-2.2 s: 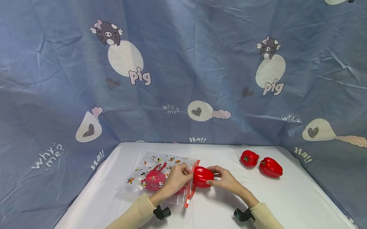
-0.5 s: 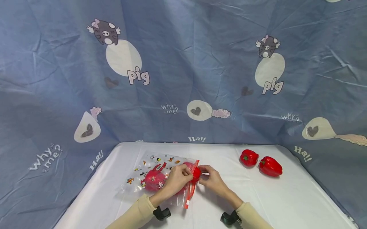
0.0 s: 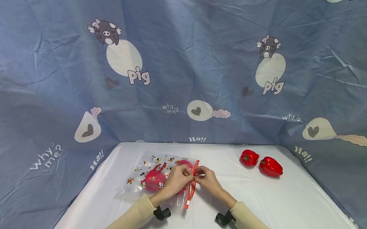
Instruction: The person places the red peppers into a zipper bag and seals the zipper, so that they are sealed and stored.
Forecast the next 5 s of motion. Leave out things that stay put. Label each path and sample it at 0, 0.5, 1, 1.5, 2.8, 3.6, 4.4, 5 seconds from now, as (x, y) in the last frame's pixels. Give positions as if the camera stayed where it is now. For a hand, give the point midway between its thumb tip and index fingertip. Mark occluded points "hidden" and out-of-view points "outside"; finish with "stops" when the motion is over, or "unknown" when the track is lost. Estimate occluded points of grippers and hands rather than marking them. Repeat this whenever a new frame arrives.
right hand: (190, 174) (188, 175) (188, 176) (191, 175) (213, 177) (238, 171) (262, 166) (271, 164)

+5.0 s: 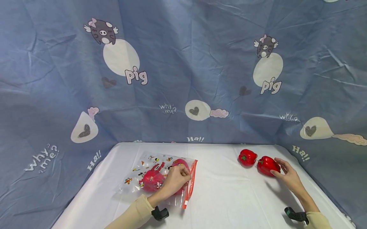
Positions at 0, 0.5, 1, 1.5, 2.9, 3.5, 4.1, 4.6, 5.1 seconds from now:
red bell pepper: (268, 166) (269, 166) (268, 166) (267, 167) (250, 166) (235, 168) (216, 172) (204, 174) (199, 176)
right hand: (269, 164) (270, 164) (270, 167) (270, 168) (253, 168) (236, 169) (218, 172) (205, 173) (199, 175)

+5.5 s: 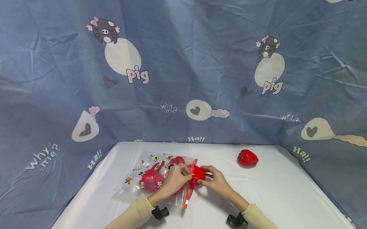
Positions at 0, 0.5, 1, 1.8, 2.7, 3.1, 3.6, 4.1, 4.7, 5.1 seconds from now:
red bell pepper: (196, 176) (192, 177) (187, 176) hidden (166, 179) stops
right hand: (196, 174) (194, 175) (190, 175) (187, 174) (193, 175) (201, 175) (212, 173) (224, 169) (240, 161) (247, 158)

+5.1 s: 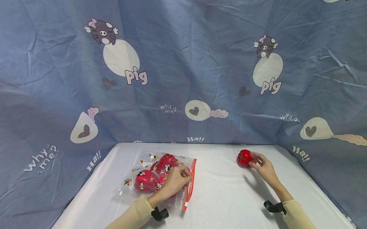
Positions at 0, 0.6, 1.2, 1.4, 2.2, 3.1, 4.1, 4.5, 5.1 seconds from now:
red bell pepper: (247, 158) (247, 158) (247, 158) (246, 158) (242, 160) (231, 163) (214, 173) (209, 175) (200, 178)
right hand: (246, 158) (249, 155) (248, 156) (247, 157) (244, 159) (232, 163) (215, 172) (210, 175) (200, 177)

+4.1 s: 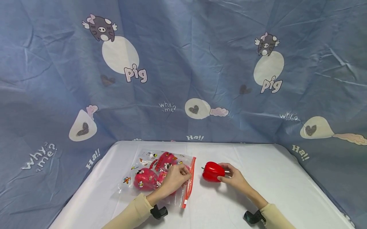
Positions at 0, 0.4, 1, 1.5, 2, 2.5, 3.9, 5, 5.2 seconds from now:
red bell pepper: (214, 172) (209, 174) (200, 176) (195, 176) (192, 177) (188, 177) hidden (180, 175) (180, 175)
left hand: (186, 175) (186, 175) (186, 176) (186, 176) (186, 176) (186, 175) (187, 176) (186, 183) (184, 196)
right hand: (214, 171) (210, 173) (199, 176) (195, 176) (192, 178) (188, 179) (182, 180) (187, 194) (184, 198)

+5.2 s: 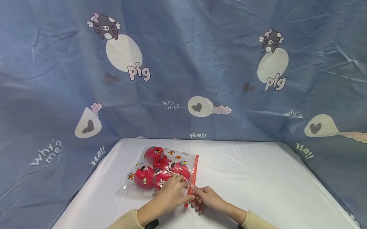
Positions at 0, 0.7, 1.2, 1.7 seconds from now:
left hand: (187, 193) (182, 202) (185, 207) (186, 213)
right hand: (187, 195) (184, 203) (191, 181) (196, 164)

